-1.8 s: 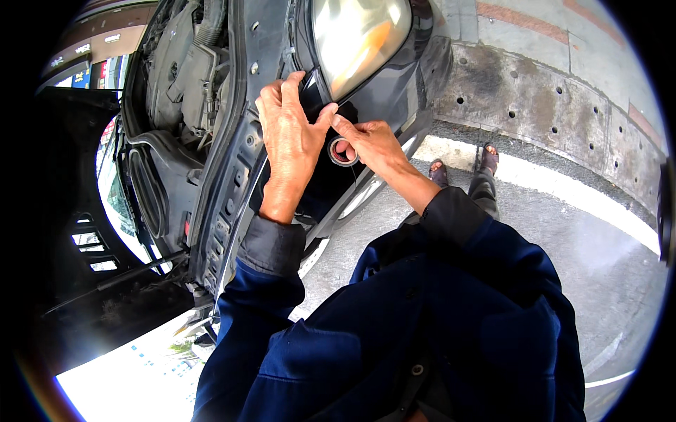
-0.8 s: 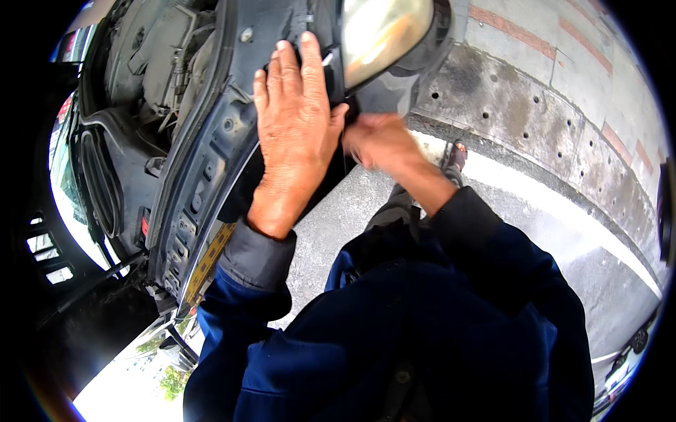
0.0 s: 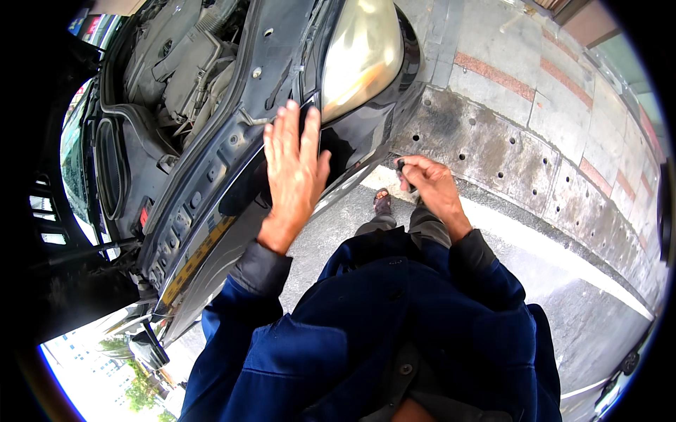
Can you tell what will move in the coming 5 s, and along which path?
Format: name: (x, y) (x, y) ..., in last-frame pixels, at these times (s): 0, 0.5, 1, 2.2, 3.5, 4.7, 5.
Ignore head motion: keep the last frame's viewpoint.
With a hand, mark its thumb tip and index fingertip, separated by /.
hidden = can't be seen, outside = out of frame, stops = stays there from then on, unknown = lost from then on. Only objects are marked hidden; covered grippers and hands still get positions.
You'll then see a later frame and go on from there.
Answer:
roll of black electrical tape: (401, 167) (388, 154) (371, 138) (400, 125) (407, 100) (373, 111) (373, 112)
left hand: (321, 153)/(314, 109) (382, 186)/(380, 180) (355, 150)/(353, 150) (351, 146)/(354, 161) (328, 145)/(342, 144) (325, 138)/(322, 144) (334, 141)/(336, 147)
right hand: (405, 168)/(395, 164) (389, 189)/(375, 175) (367, 144)/(378, 131) (390, 134)/(390, 132) (393, 115)/(395, 111) (360, 120)/(364, 116) (360, 121)/(363, 116)

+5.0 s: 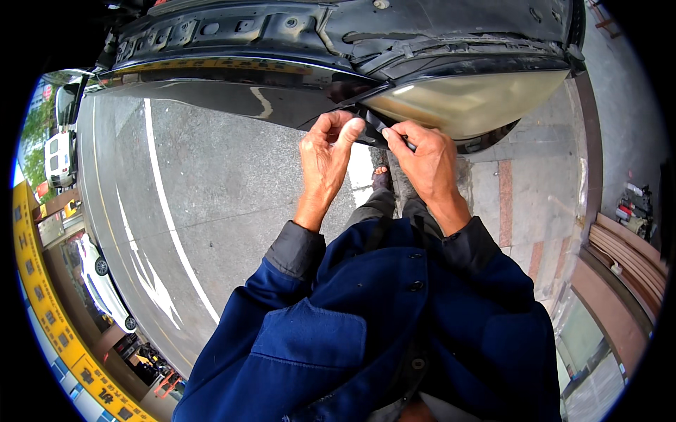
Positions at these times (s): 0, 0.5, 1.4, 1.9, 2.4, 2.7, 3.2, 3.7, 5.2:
roll of black electrical tape: (406, 141) (407, 139) (403, 132) (399, 132) (395, 132) (394, 132) (417, 146) (420, 137) (428, 154)
left hand: (355, 120)/(352, 121) (356, 113)/(353, 116) (359, 107)/(345, 118) (362, 108)/(346, 130) (353, 127)/(365, 112) (353, 137)/(370, 115) (345, 141)/(367, 113) (346, 144)/(368, 114) (365, 154)/(387, 133)
right hand: (389, 134)/(395, 133) (389, 129)/(396, 129) (384, 119)/(394, 128) (382, 119)/(394, 128) (380, 118)/(393, 128) (380, 118)/(392, 127) (400, 136)/(415, 137) (401, 131)/(427, 158) (411, 143)/(430, 154)

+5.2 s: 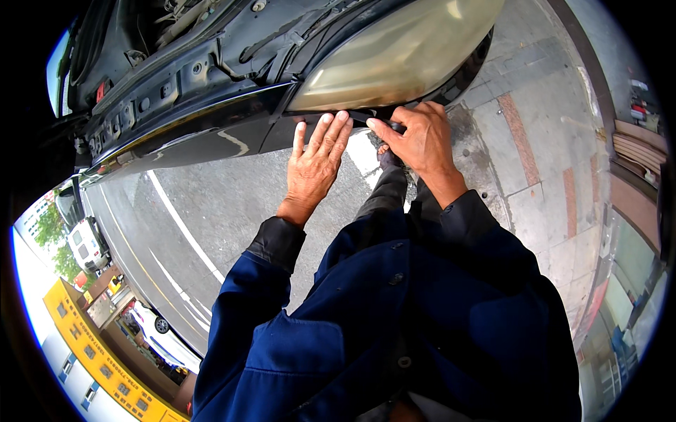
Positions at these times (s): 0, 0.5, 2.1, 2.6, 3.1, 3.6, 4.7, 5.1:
roll of black electrical tape: (396, 127) (401, 113) (414, 121) (421, 107) (422, 107) (422, 108) (436, 96) (464, 104)
left hand: (337, 150)/(348, 121) (350, 159)/(361, 129) (368, 115)/(370, 137) (367, 114)/(373, 133) (353, 114)/(354, 129) (388, 107)/(388, 130) (405, 104)/(406, 131) (405, 102)/(406, 135)
right hand: (372, 123)/(399, 125) (373, 115)/(410, 125) (392, 119)/(416, 119) (398, 111)/(432, 114) (398, 112)/(430, 111) (402, 111)/(428, 108) (416, 104)/(442, 94) (446, 108)/(466, 102)

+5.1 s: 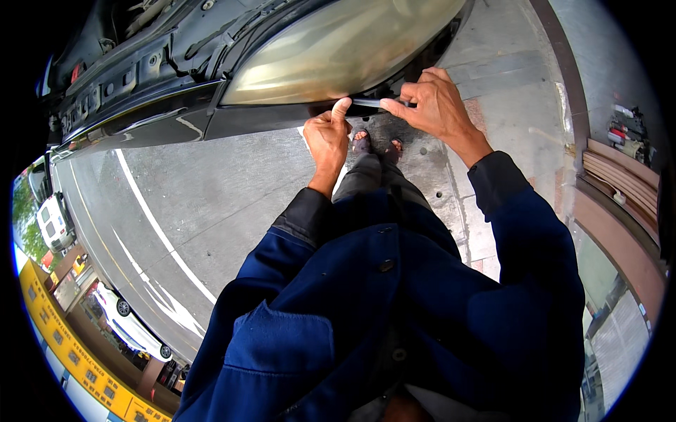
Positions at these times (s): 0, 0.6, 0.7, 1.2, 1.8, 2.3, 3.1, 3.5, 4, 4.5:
roll of black electrical tape: (408, 103) (403, 77) (401, 78) (387, 76) (430, 72) (419, 58) (422, 67) (450, 44) (436, 41) (455, 47)
left hand: (347, 97)/(347, 129) (351, 98)/(356, 126) (352, 99)/(355, 124) (348, 96)/(352, 118) (372, 89)/(373, 116) (376, 89)/(374, 117) (394, 76)/(399, 104) (387, 79)/(398, 105) (395, 75)/(403, 101) (397, 72)/(408, 98)
right hand: (387, 106)/(411, 101) (385, 91)/(420, 85) (385, 91)/(420, 85) (373, 91)/(393, 75) (414, 82)/(438, 76) (403, 73)/(431, 60) (410, 74)/(422, 60) (437, 54)/(451, 40) (424, 52)/(440, 39) (439, 54)/(457, 41)

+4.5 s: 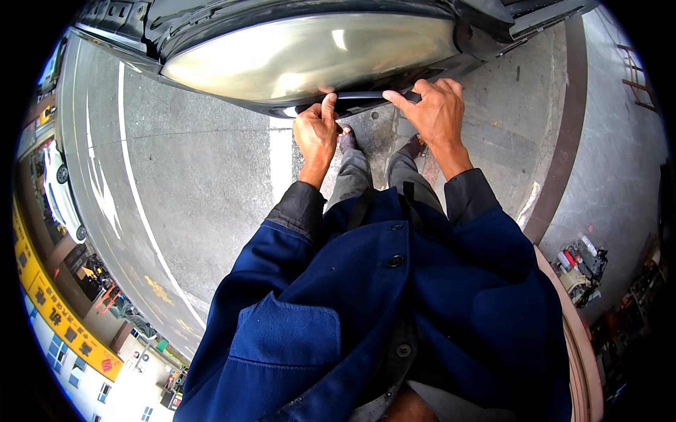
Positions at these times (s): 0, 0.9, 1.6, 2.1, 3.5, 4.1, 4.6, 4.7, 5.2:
roll of black electrical tape: (411, 96) (401, 81) (432, 71) (428, 70) (449, 64) (453, 73) (455, 67) (452, 66) (450, 65)
left hand: (335, 93)/(337, 119) (368, 86)/(363, 109) (367, 84)/(363, 105) (370, 83)/(365, 107) (407, 69)/(397, 88) (413, 69)/(405, 89) (402, 70)/(400, 91) (403, 70)/(399, 90) (413, 65)/(421, 83)
right hand: (386, 95)/(419, 91) (379, 84)/(408, 75) (413, 75)/(439, 68) (407, 73)/(433, 68) (431, 63)/(453, 60) (436, 70)/(453, 68) (438, 65)/(451, 65) stops

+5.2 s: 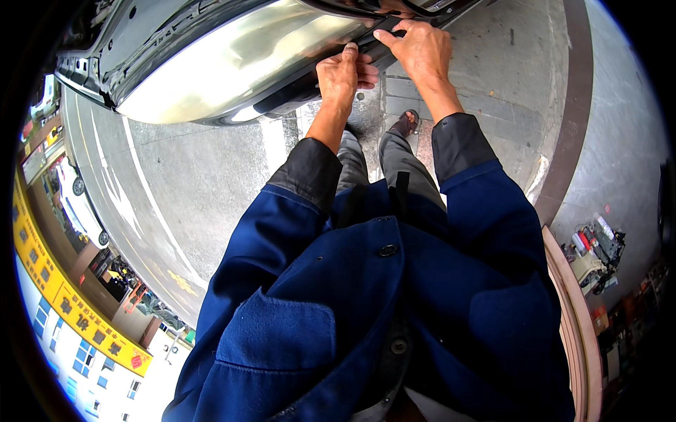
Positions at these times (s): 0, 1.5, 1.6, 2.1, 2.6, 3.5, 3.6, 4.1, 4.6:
roll of black electrical tape: (397, 34) (396, 35) (397, 36) (396, 32) (423, 40) (428, 34) (426, 35) (430, 30) (426, 38)
left hand: (351, 44)/(367, 60) (362, 38)/(388, 62) (362, 37)/(389, 62) (366, 32)/(395, 61) (368, 32)/(408, 56) (381, 28)/(412, 53) (384, 26)/(414, 49) (380, 27)/(401, 40) (389, 20)/(409, 38)
right hand: (377, 33)/(397, 29) (378, 35)/(399, 25) (378, 36)/(399, 27) (379, 32)/(400, 24) (407, 41)/(429, 30) (412, 32)/(433, 24) (409, 31)/(430, 25) (413, 31)/(428, 20) (410, 37)/(426, 28)

